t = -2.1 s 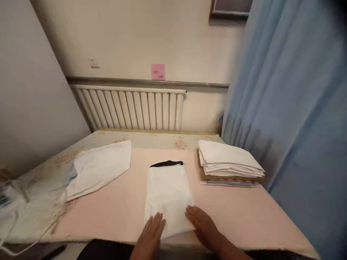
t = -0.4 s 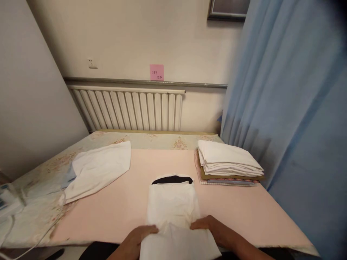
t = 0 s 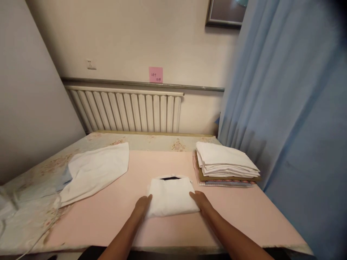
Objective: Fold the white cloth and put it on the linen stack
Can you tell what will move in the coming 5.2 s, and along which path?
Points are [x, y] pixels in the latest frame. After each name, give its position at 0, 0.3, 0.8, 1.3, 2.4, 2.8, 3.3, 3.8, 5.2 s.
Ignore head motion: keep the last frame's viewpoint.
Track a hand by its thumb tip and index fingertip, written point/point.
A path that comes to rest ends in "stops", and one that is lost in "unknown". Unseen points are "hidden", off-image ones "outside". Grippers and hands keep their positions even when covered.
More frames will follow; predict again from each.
right hand: [190, 193]/[192, 198] [191, 193]/[191, 197] [190, 190]/[188, 192] [193, 198]/[192, 201] [178, 205]/[177, 195] [186, 199]/[185, 191] [165, 206]/[164, 196] [179, 197]/[178, 189] [181, 197]/[178, 190]

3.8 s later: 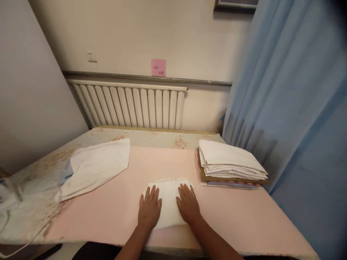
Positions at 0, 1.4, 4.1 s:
white folded cloth with dark trim: [170, 203] [170, 203] [217, 145]
left hand: [159, 200]/[158, 189] [156, 198]/[155, 187] [198, 142]/[196, 139]
right hand: [178, 197]/[178, 188] [180, 197]/[178, 189] [238, 141]/[234, 138]

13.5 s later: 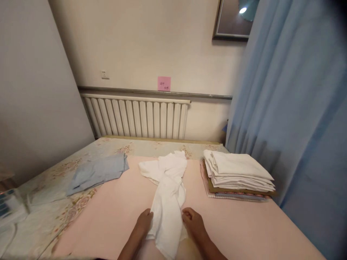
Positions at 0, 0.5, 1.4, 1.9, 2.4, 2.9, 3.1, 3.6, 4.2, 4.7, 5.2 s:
white button-up shirt: [169, 196] [171, 199] [162, 184] [159, 182] [158, 176] [156, 172] [156, 172] [152, 171] [153, 171] [154, 171] [164, 173]
left hand: [155, 213]/[156, 216] [160, 224]/[163, 224] [150, 189]/[154, 191] [150, 190]/[155, 192] unknown
right hand: [184, 214]/[182, 214] [188, 228]/[183, 226] [169, 171]/[164, 169] [144, 170]/[144, 167] unknown

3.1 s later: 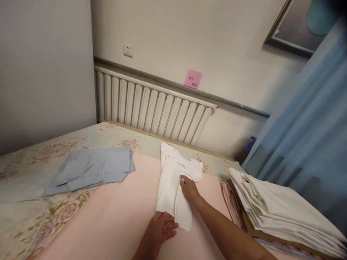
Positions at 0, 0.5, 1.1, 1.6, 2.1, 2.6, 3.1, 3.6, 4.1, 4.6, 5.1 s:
white button-up shirt: [175, 184] [174, 184] [175, 184] [174, 183] [183, 188] [181, 189] [180, 189] [182, 188] [184, 188] [167, 185] [168, 206]
left hand: [169, 210]/[170, 215] [169, 209]/[168, 214] [172, 212]/[170, 214] [173, 213]/[171, 215] [171, 213]/[171, 214] [172, 214]/[173, 210] [155, 212]/[158, 210] [167, 220]/[169, 207] [174, 223]/[177, 211] [133, 204]/[130, 188] [145, 208]/[148, 200]
right hand: [181, 181]/[179, 176] [177, 186]/[180, 179] [194, 196]/[191, 194] [185, 208]/[181, 196] [216, 216]/[208, 209] [174, 216]/[166, 201] [162, 210]/[159, 209] unknown

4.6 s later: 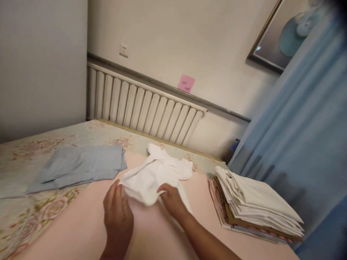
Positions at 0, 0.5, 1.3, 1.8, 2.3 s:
white button-up shirt: [158, 178] [159, 198] [164, 206] [165, 202] hidden
left hand: [127, 195]/[124, 181] [137, 199]/[140, 193] [158, 220]/[160, 221] [162, 216]/[163, 215] [162, 214]/[162, 214]
right hand: [165, 196]/[157, 195] [181, 204]/[178, 199] [207, 251]/[198, 235] [199, 191]/[199, 192] unknown

